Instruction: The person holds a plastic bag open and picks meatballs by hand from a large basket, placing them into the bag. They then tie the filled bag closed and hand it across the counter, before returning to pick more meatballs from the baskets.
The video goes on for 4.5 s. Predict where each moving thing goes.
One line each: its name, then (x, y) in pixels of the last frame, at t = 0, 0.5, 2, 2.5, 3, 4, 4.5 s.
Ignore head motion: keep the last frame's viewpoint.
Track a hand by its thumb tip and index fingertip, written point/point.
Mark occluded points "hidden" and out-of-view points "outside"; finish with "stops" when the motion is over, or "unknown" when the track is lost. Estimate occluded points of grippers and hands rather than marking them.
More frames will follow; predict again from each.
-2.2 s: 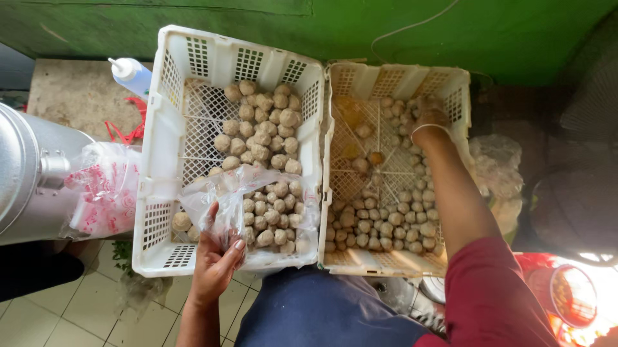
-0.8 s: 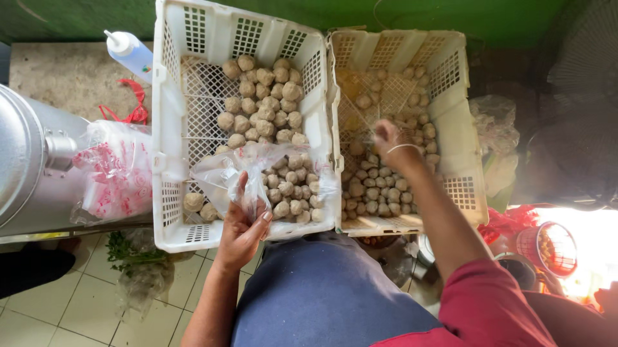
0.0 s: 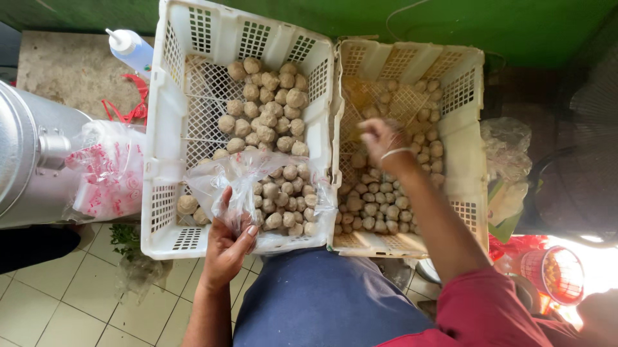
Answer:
right hand: (360, 144)/(357, 137) (368, 146)/(368, 145) (309, 167)/(299, 152) (397, 136)/(395, 125) (340, 118)/(334, 112) (273, 210)/(260, 187) (416, 140)/(416, 136)

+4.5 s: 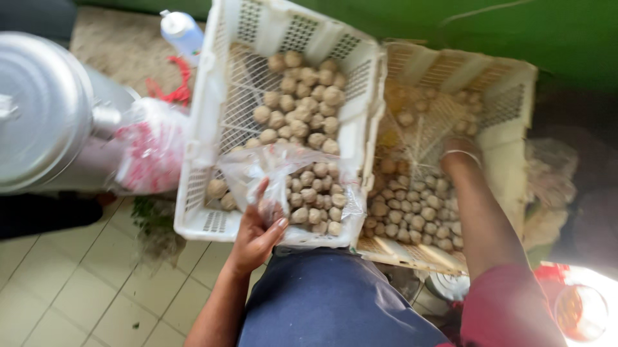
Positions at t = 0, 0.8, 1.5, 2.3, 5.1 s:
clear plastic bag of meatballs: (295, 190) (289, 177) (268, 177) (246, 133) (217, 273)
left hand: (284, 224)/(267, 179) (286, 206)/(283, 180) (284, 168)/(289, 174) (52, 94)/(99, 122) (250, 271)/(241, 268)
right hand: (448, 151)/(448, 147) (390, 177)/(392, 158) (418, 225)/(421, 210) (313, 218)/(306, 193) (389, 176)/(388, 169)

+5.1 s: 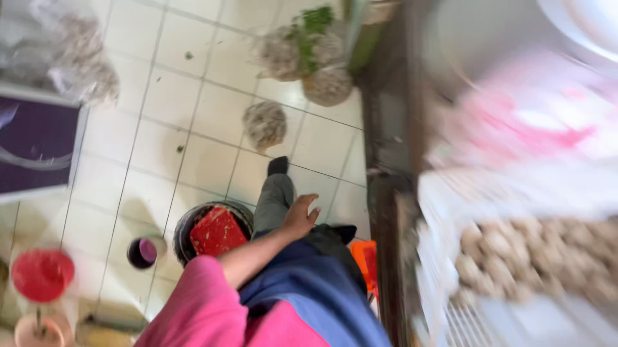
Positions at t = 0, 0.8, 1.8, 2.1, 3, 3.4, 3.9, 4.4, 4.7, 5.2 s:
left hand: (318, 205)/(316, 191) (487, 283)/(500, 262) (482, 265)/(486, 248) (482, 262)/(486, 245) (480, 266)/(481, 246) (487, 272)/(488, 251) stops
right hand: (467, 339)/(474, 335) outside outside outside outside/(554, 344) (546, 340)/(564, 330) outside outside outside outside

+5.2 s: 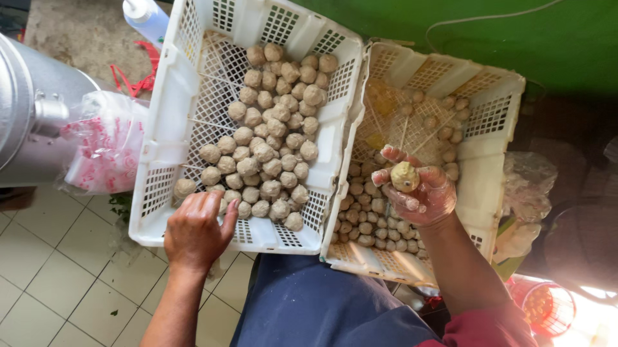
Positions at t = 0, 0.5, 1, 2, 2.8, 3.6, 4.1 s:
pink-printed pack of plastic bags: (106, 145) (106, 145) (106, 145) (106, 145) (106, 145) (106, 145) (133, 132)
large pale meatball: (405, 176) (352, 186) (340, 211) (310, 128) hidden hidden hidden
left hand: (235, 202)/(220, 194) (253, 205)/(251, 200) (321, 223)/(325, 214) (275, 213)/(280, 200) outside (76, 71)/(52, 31) (120, 161)/(126, 145)
right hand: (428, 170)/(391, 154) (369, 189)/(357, 168) (356, 212)/(348, 190) (331, 137)/(334, 119) (400, 206)/(415, 196) (400, 217)/(415, 212) (411, 218)/(422, 214)

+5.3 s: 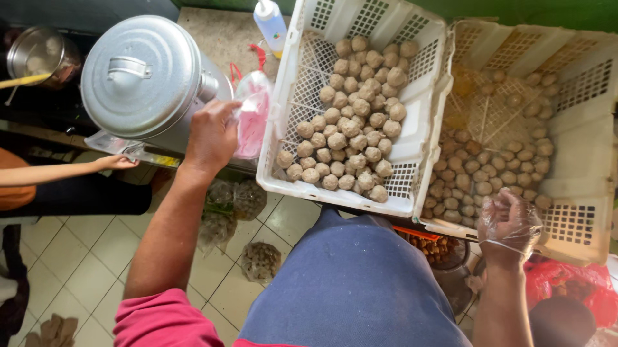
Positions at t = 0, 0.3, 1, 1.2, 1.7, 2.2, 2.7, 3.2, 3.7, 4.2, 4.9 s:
pink-printed pack of plastic bags: (251, 118) (254, 116) (253, 123) (248, 135) (250, 128) (242, 135) (239, 152) (255, 120) (248, 125) (269, 129) (259, 133)
thin plastic bag with red print: hidden hidden hidden hidden hidden hidden hidden hidden hidden (328, 148) (293, 225)
left hand: (231, 121)/(237, 109) (251, 116)/(254, 110) (253, 148)/(251, 141) (247, 140)/(242, 142) (243, 126)/(239, 116) (235, 142)/(234, 137) (254, 146)/(248, 140) (262, 139)/(252, 125) (261, 140)/(253, 130) (269, 145)/(260, 137) (251, 129)/(254, 110)
right hand: (488, 198)/(499, 193) (349, 155)/(350, 151) (250, 132)/(256, 127) (251, 141)/(254, 130) (252, 148)/(250, 123) (251, 138)/(253, 126) (253, 151)/(255, 140) (264, 137)/(276, 117) (287, 114)/(285, 119) (378, 146)/(369, 160) (403, 266)/(405, 251)

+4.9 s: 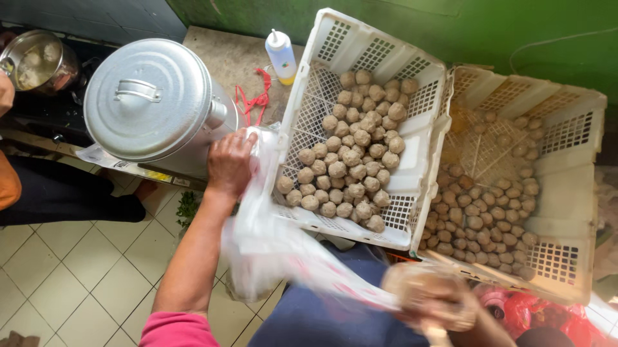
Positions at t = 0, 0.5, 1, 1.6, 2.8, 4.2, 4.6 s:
pink-printed pack of plastic bags: (259, 156) (249, 172) stops
thin plastic bag with red print: (295, 258) (394, 221) (438, 242) (344, 197) (329, 190) (307, 188) (306, 184)
left hand: (251, 151)/(256, 133) (312, 199)/(319, 166) (421, 239)/(437, 214) (326, 205)/(333, 207) (298, 201)/(304, 197) (298, 216)/(289, 203) (297, 218)/(289, 205)
right hand: (405, 307)/(406, 291) (520, 246)/(498, 253) (478, 268)/(476, 266) (365, 225)/(369, 196) (467, 195)/(466, 181) (459, 153)/(467, 143) (451, 232)/(453, 222)

